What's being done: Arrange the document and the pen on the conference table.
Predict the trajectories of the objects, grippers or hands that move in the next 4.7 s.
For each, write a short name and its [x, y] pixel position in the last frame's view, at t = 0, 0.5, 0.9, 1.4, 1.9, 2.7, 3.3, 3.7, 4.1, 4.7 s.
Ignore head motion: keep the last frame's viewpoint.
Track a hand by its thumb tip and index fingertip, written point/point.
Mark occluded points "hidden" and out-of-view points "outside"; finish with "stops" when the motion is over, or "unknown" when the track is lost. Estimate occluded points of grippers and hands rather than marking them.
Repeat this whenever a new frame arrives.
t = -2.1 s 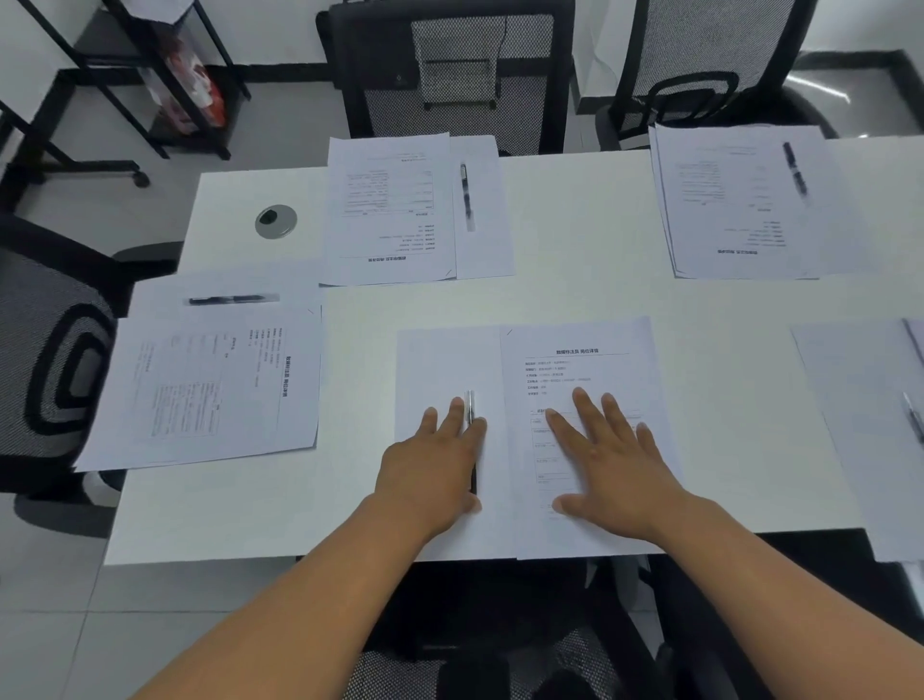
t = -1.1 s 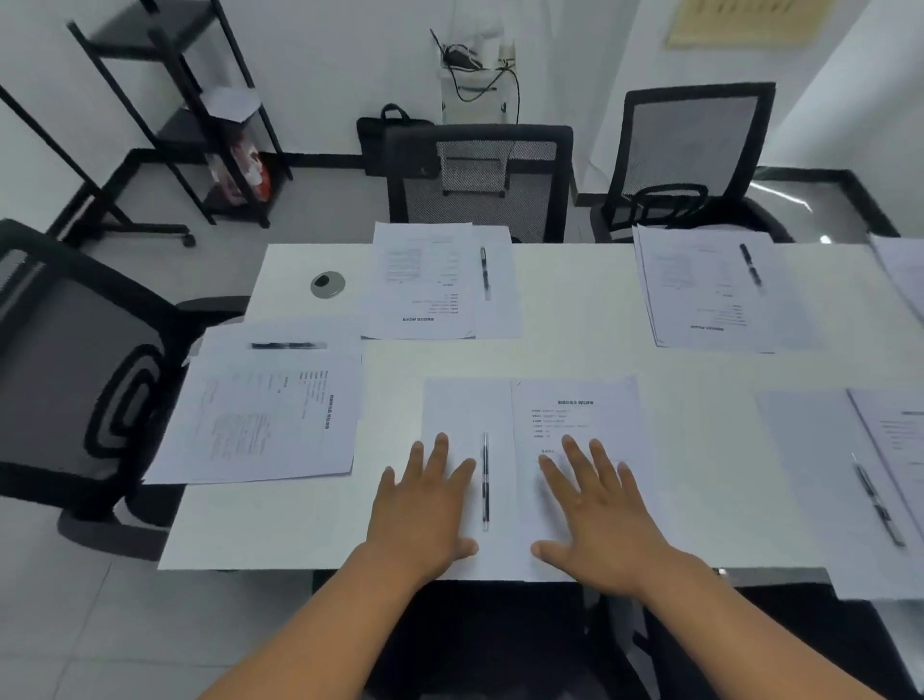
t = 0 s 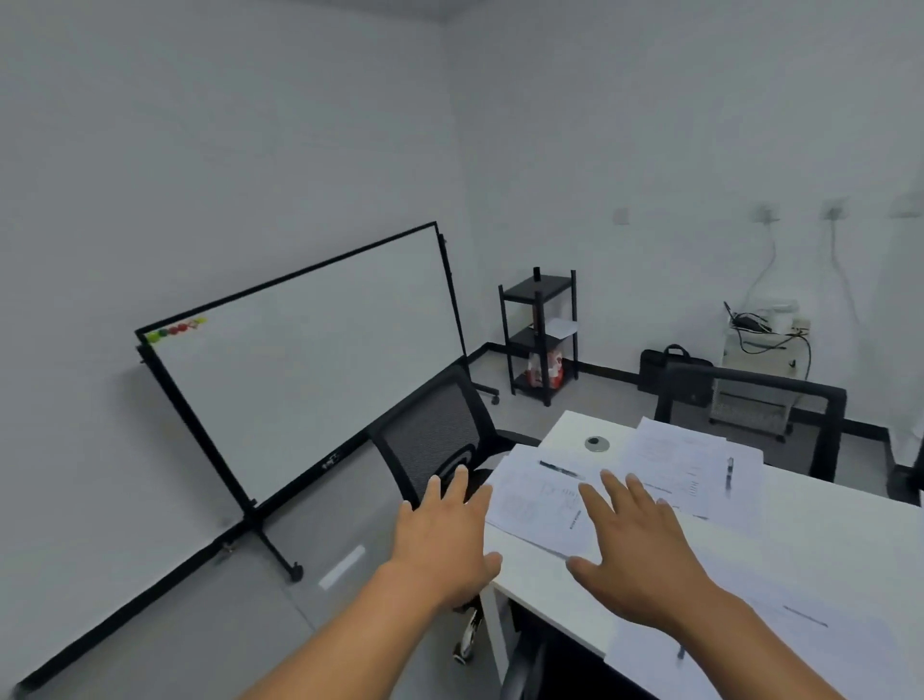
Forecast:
left hand: [494, 552]/[487, 480] [334, 501]/[332, 436] [241, 468]/[247, 416] [274, 392]/[279, 355] [322, 337]/[330, 311] [385, 320]/[404, 303] [450, 340]/[474, 333] [481, 355]/[506, 355] [485, 373]/[508, 380] [521, 432]/[547, 446]
right hand: [566, 547]/[583, 473] [381, 487]/[399, 423] [261, 455]/[287, 400] [294, 385]/[316, 346] [342, 340]/[360, 311] [389, 324]/[413, 310] [461, 343]/[488, 342] [479, 361]/[504, 368] [476, 373]/[495, 385] [508, 449]/[532, 470]

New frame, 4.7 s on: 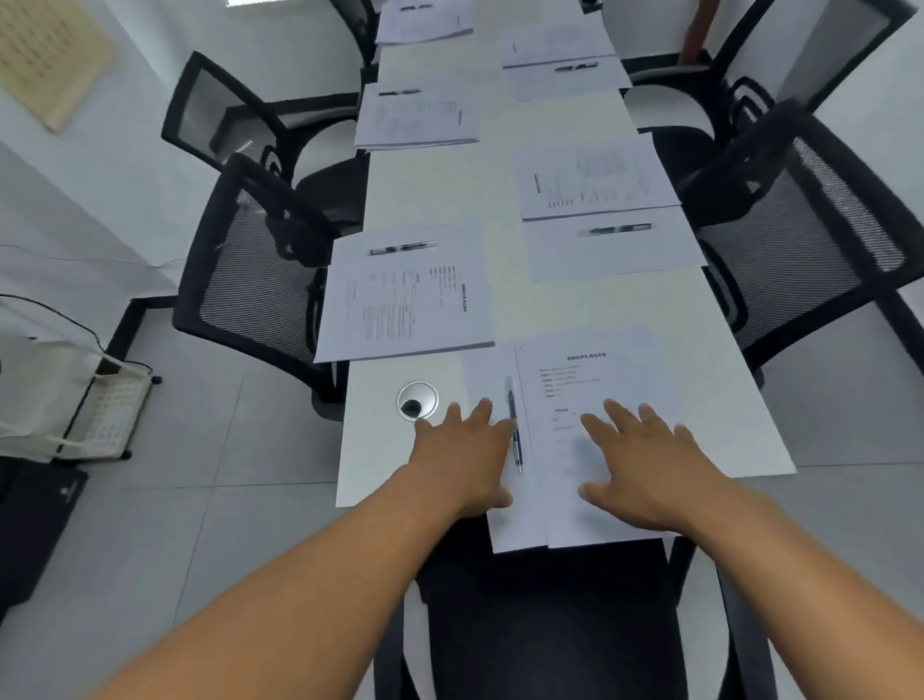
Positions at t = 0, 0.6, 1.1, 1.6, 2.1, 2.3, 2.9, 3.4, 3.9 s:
printed document: [599, 430] [605, 434] [630, 433] stops
blank white sheet: [498, 440] [502, 447] [526, 445] [526, 444] [525, 443] [525, 443] [524, 441] [530, 451] [530, 451]
left hand: [500, 499]/[503, 430] [508, 482]/[529, 403] [518, 480]/[545, 404] [517, 479]/[545, 404] [526, 476]/[544, 404] [532, 466]/[544, 402] [532, 472]/[542, 402] [505, 455]/[514, 375] [377, 436]/[382, 328]
right hand: [581, 480]/[588, 407] [574, 470]/[578, 392] [608, 467]/[612, 393] [609, 470]/[612, 394] [609, 470]/[612, 395] [607, 469]/[611, 394] [608, 470]/[611, 394] [592, 453]/[600, 381] [452, 415]/[454, 309]

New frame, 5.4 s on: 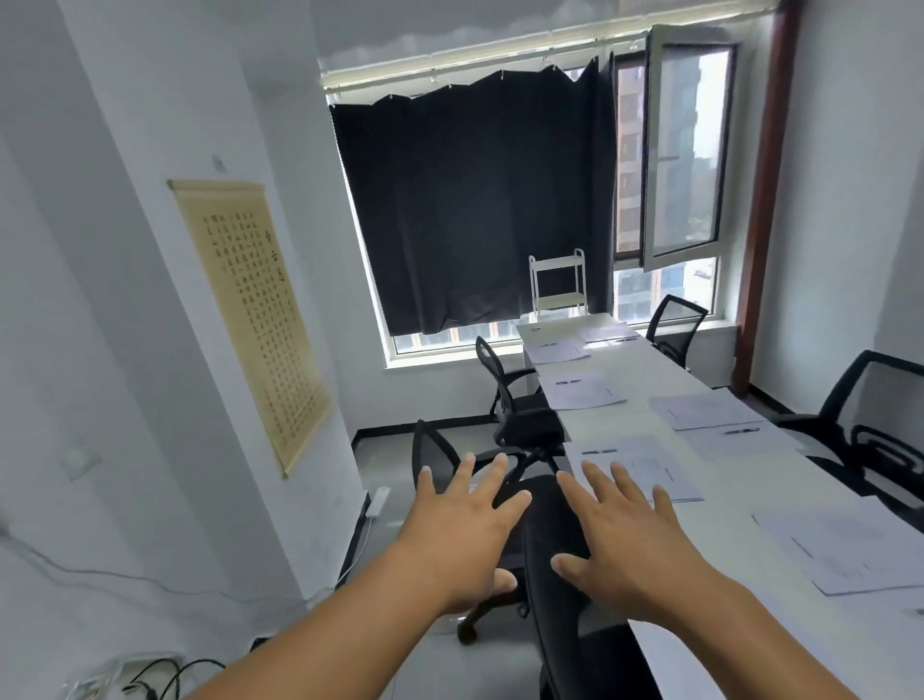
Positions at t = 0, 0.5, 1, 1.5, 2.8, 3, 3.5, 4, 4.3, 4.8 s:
printed document: outside outside outside outside [760, 692] [757, 686] [754, 680] [752, 677] [751, 670] [734, 645]
blank white sheet: [700, 613] [700, 613] [700, 613] [700, 613] [701, 604] [696, 597] [695, 592] [695, 590] [696, 590] [682, 573]
left hand: [515, 575]/[528, 486] [583, 461]/[612, 406] [609, 464]/[653, 426] [665, 557]/[730, 535] [676, 613]/[748, 609] [670, 604]/[739, 600] [669, 601]/[738, 598] [668, 601]/[737, 598] [664, 598]/[736, 598] [680, 572]/[743, 563]
right hand: [551, 546]/[560, 458] [619, 449]/[647, 396] [658, 469]/[717, 437] [726, 590]/[803, 584] [722, 674]/[788, 658] [720, 671]/[785, 654] [716, 667]/[781, 651] [716, 669]/[780, 652] [715, 663]/[783, 647] [715, 610]/[776, 599]

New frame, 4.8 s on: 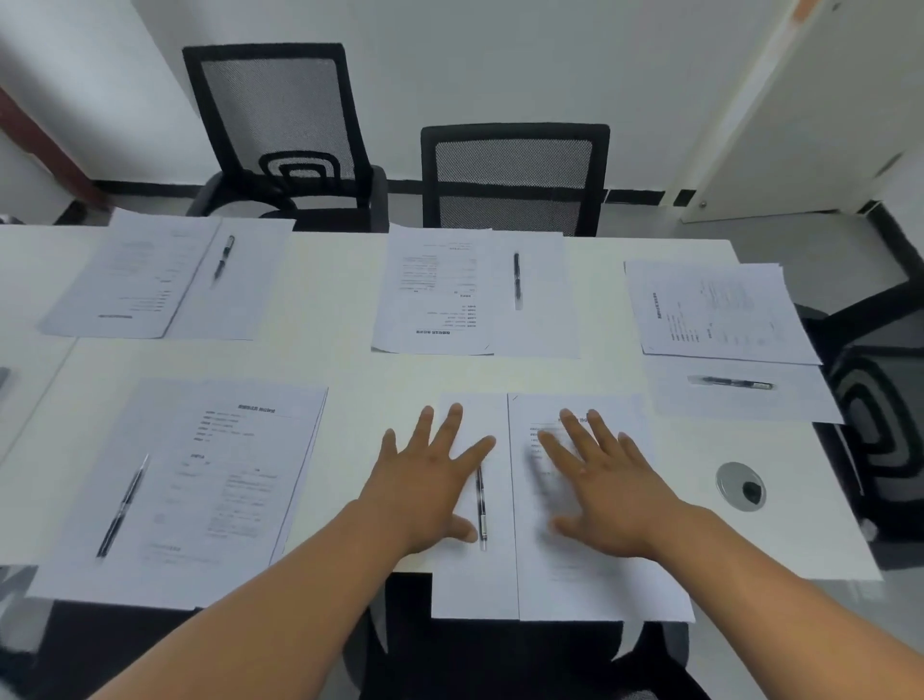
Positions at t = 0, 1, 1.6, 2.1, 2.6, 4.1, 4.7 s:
left hand: [476, 527]/[490, 430] outside/[258, 699] unknown
right hand: [548, 514]/[543, 426] outside/[375, 638] outside outside outside/[44, 583] [167, 551]/[194, 460] [180, 552]/[210, 462]

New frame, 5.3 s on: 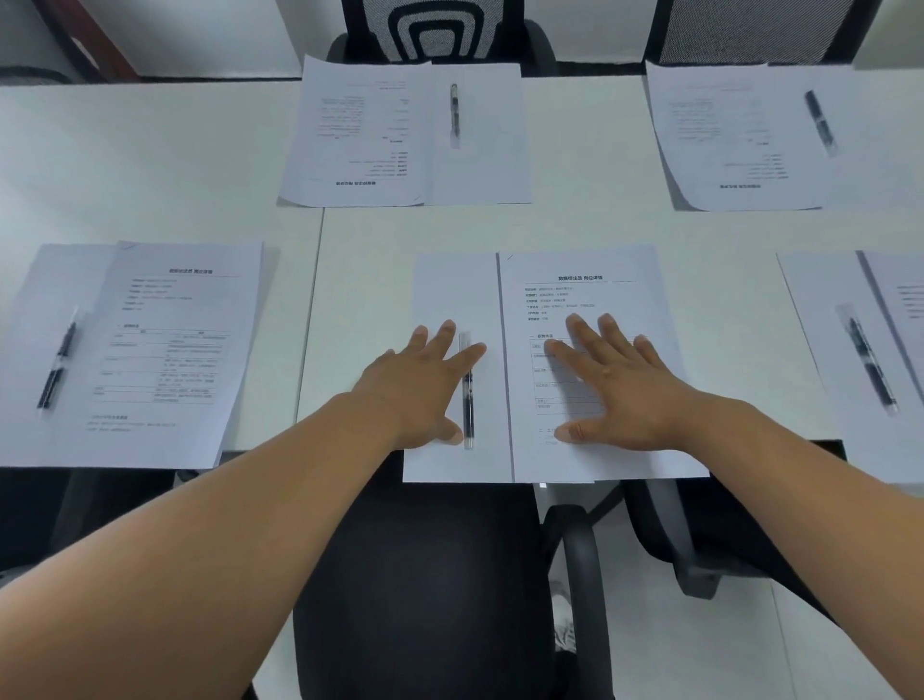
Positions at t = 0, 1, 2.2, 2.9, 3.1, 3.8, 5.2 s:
printed document: [595, 364] [593, 325] stops
left hand: [457, 430]/[481, 334] [429, 455]/[445, 333] unknown
right hand: [558, 429]/[553, 335] [509, 426]/[515, 318] unknown

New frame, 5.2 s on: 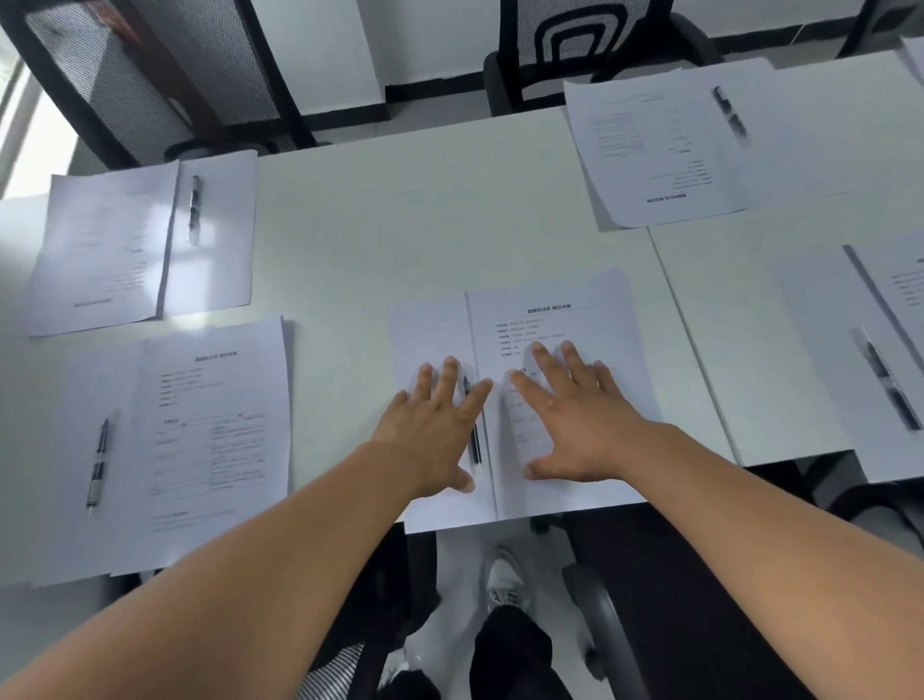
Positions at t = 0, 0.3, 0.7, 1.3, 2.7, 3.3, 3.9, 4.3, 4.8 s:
printed document: [566, 393] [568, 394] [591, 395] [593, 391] [555, 366] stops
left hand: [469, 478]/[486, 371] [468, 481]/[481, 372] [470, 483]/[481, 373] [470, 482]/[482, 374] [102, 404]/[19, 197] outside [9, 489]/[34, 363] [50, 526]/[85, 401] [94, 520]/[125, 408]
right hand: [524, 466]/[515, 364] [532, 473]/[517, 369] [558, 472]/[540, 368] [565, 472]/[544, 367] [185, 294]/[168, 74] outside [64, 444]/[106, 338] [150, 486]/[168, 384] [171, 505]/[176, 397]

